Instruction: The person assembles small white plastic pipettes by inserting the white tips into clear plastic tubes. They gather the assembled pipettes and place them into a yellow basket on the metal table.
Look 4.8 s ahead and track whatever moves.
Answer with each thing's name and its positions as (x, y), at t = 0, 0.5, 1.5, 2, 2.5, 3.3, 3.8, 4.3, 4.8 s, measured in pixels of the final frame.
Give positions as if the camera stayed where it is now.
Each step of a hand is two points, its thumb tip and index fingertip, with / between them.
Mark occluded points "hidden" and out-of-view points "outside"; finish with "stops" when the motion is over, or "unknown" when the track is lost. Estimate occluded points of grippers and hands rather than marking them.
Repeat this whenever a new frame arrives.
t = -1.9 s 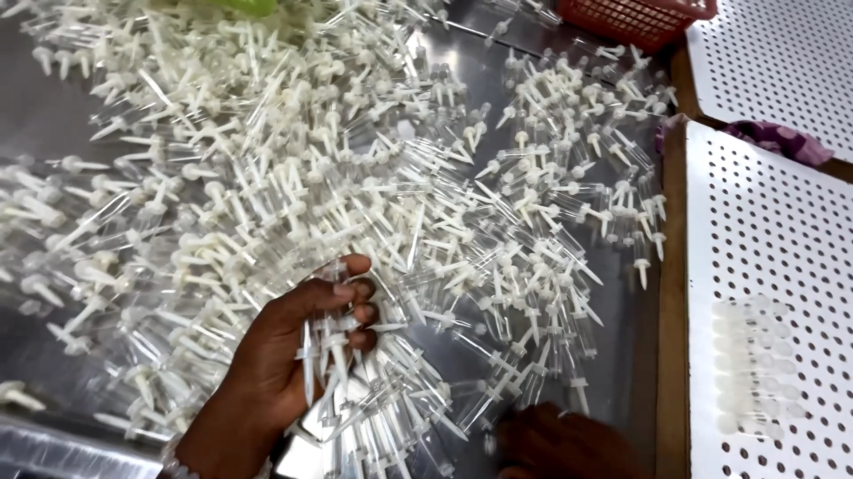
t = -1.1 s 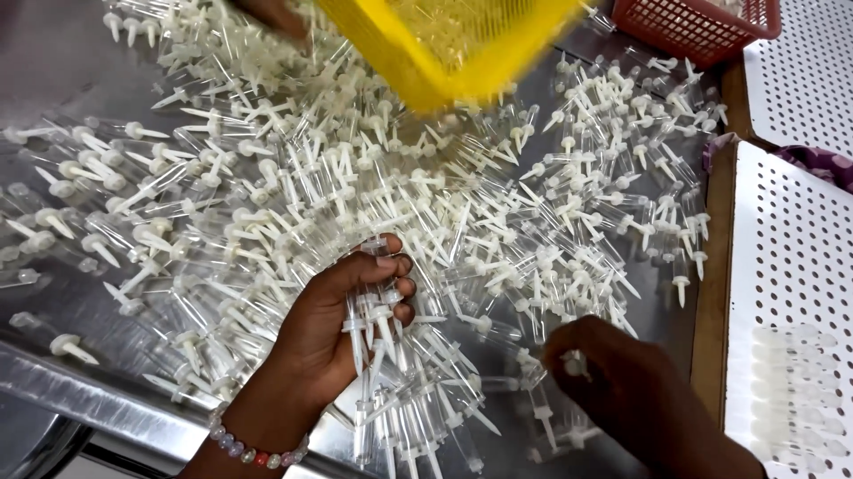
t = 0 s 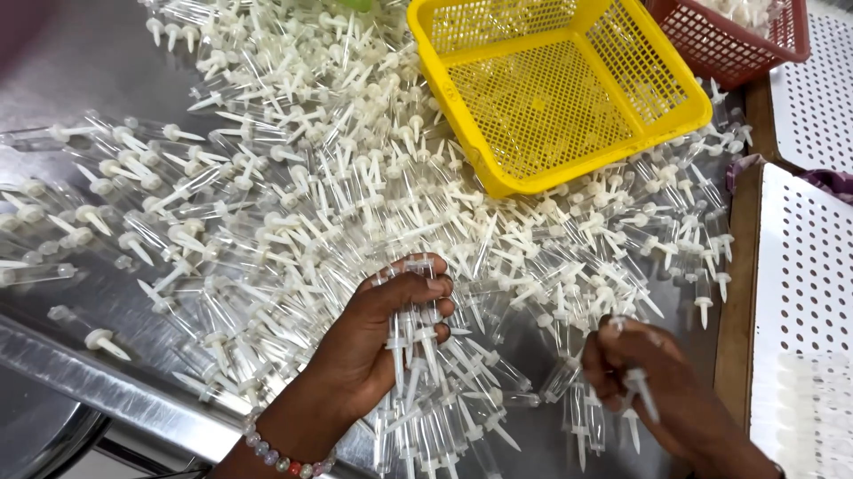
bunch of clear pipettes with white tips: (632, 373) (539, 358) (545, 354) (572, 386) (650, 338) (603, 371) (565, 430) (566, 374) (501, 342)
right hand: (607, 336)/(600, 358) (542, 374)/(515, 358) (548, 370)/(536, 347) (552, 392)/(563, 360) (629, 324)/(616, 325) (586, 390)/(575, 359) (547, 435)/(543, 393) (539, 393)/(556, 350) (494, 352)/(494, 327)

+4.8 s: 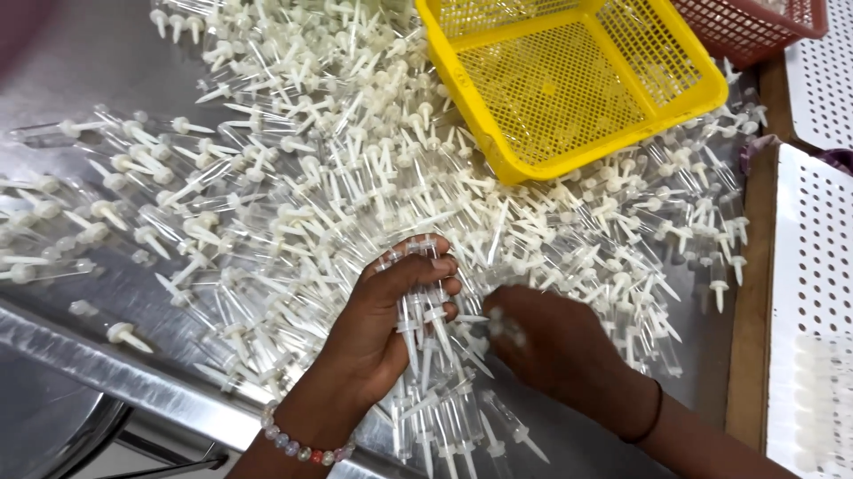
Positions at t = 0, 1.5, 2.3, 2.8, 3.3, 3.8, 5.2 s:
bunch of clear pipettes with white tips: (422, 309) (431, 299) (406, 299) (422, 339) (526, 358) (522, 359) (501, 338)
bunch of clear pipettes with white tips: (504, 327) (528, 398) (522, 404) (640, 349) (622, 323) (609, 309) (579, 335)
left hand: (437, 264)/(442, 248) (428, 257)/(435, 240) (419, 257)/(423, 242) (473, 298)/(476, 285) (621, 337)/(611, 340) (619, 348)/(611, 328) (580, 313)/(562, 281)
right hand: (497, 337)/(496, 312) (514, 431)/(499, 387) (514, 430)/(505, 405) (633, 340)/(631, 320) (622, 336)/(649, 313) (613, 317)/(645, 294) (617, 315)/(581, 289)

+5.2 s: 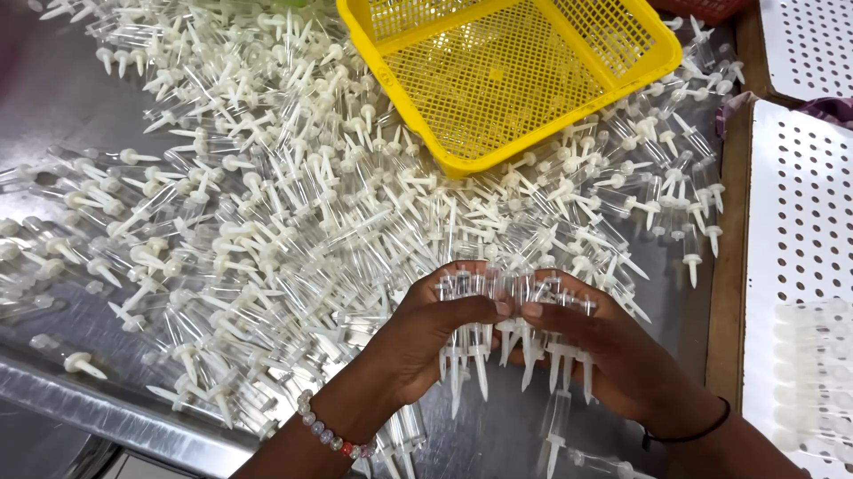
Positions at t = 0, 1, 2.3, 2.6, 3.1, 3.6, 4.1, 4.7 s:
bunch of clear pipettes with white tips: (467, 335) (518, 47) (461, 69) stops
bunch of clear pipettes with white tips: (549, 326) (560, 37) (513, 62) stops
handful of clear pipettes with white tips: hidden hidden (673, 394) outside hidden hidden hidden (521, 277)
small bunch of white-tipped pipettes: hidden hidden (543, 381) (563, 427) (528, 361) (450, 281) (361, 224) (447, 302)
left hand: (499, 307)/(493, 274) outside (531, 408)/(533, 370) (551, 436)/(542, 449) (541, 359)/(555, 368) (453, 252)/(488, 248) (348, 197)/(385, 174) (432, 245)/(471, 247)
right hand: (540, 306)/(524, 279) outside (642, 415)/(649, 387) outside/(636, 478) outside outside/(493, 474) (424, 456)/(413, 437) (505, 248)/(505, 211)

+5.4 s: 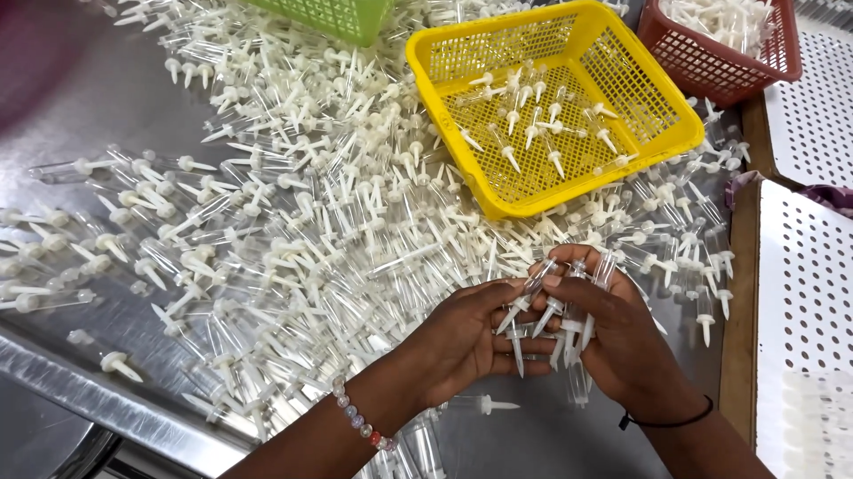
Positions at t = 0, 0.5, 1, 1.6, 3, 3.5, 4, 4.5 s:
handful of clear pipettes with white tips: (573, 309) (598, 299) (608, 292) (722, 259) outside outside (682, 423) (558, 339)
small bunch of white-tipped pipettes: (514, 333) (509, 336) (520, 327) (531, 330) (529, 351) (548, 351) (564, 352) (501, 298)
left hand: (516, 280)/(538, 300) (520, 274)/(548, 293) (567, 362)/(561, 354) (578, 371)/(573, 369) (513, 287)/(567, 303) (532, 288)/(584, 301) (567, 309)/(596, 305) (523, 285)/(532, 256)
right hand: (559, 280)/(554, 259) (602, 269)/(603, 247) (629, 266)/(630, 232) (778, 222)/(755, 195) outside unknown

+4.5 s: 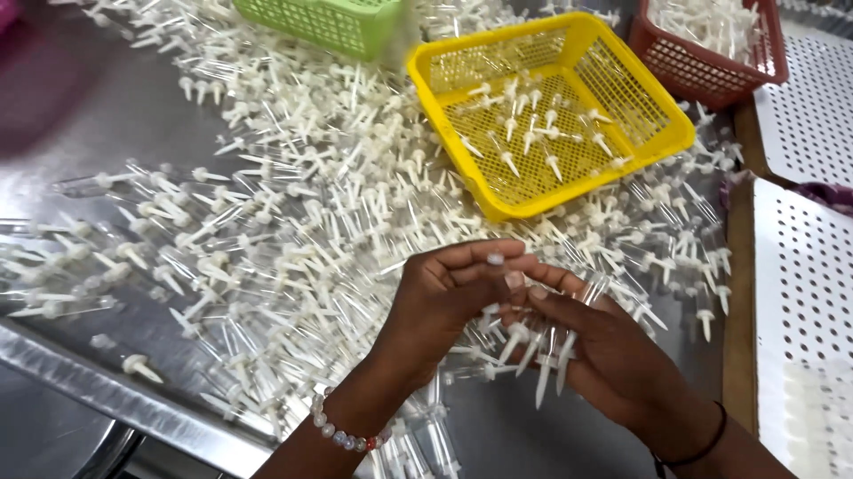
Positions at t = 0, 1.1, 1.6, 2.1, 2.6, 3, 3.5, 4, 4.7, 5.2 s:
handful of clear pipettes with white tips: (553, 335) (514, 282) (534, 123) (518, 138) stops
small bunch of white-tipped pipettes: (492, 293) (474, 274) (484, 298) (493, 320) (502, 341) (514, 324) (486, 324) (499, 327) (483, 306) (522, 342)
left hand: (511, 279)/(520, 253) (487, 262)/(500, 237) (494, 265)/(501, 253) (568, 436)/(604, 380) (511, 305)/(518, 303) (520, 299)/(521, 301) (501, 303)/(498, 298) (510, 305)/(520, 288) (485, 287)/(492, 279) (530, 321)/(542, 319)
right hand: (545, 294)/(521, 273) (485, 284)/(492, 246) (547, 156)/(590, 101) (567, 444)/(593, 447) (612, 310)/(622, 306) (568, 351)/(574, 349) (548, 376)/(550, 356) (573, 331)/(559, 323) (548, 366)/(549, 350) (564, 313)/(550, 283)

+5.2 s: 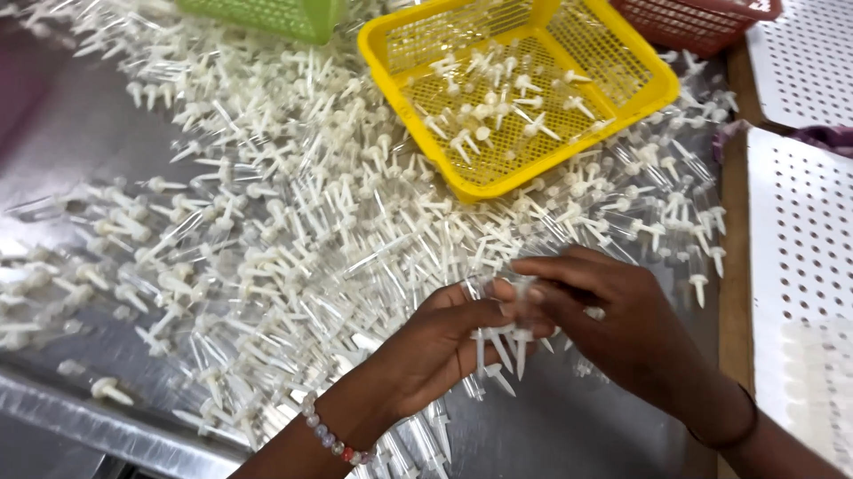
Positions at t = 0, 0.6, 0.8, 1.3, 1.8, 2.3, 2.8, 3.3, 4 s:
small bunch of white-tipped pipettes: (496, 326) (454, 304) (475, 319) (460, 300) (464, 304) (478, 315) (456, 295) (446, 287) (271, 254)
left hand: (503, 304)/(517, 300) (465, 269)/(475, 278) (492, 288)/(485, 286) (481, 280)/(485, 277) (477, 281)/(480, 275) (491, 294)/(495, 289) (461, 278)/(464, 264) (440, 261)/(446, 247) (239, 226)/(250, 209)
right hand: (537, 292)/(522, 261) (547, 333)/(558, 334) (529, 334)/(535, 348) (539, 353)/(541, 350) (551, 303)/(545, 278) (580, 297)/(582, 276) (632, 198)/(635, 189) (455, 243)/(462, 211) (273, 195)/(276, 150)

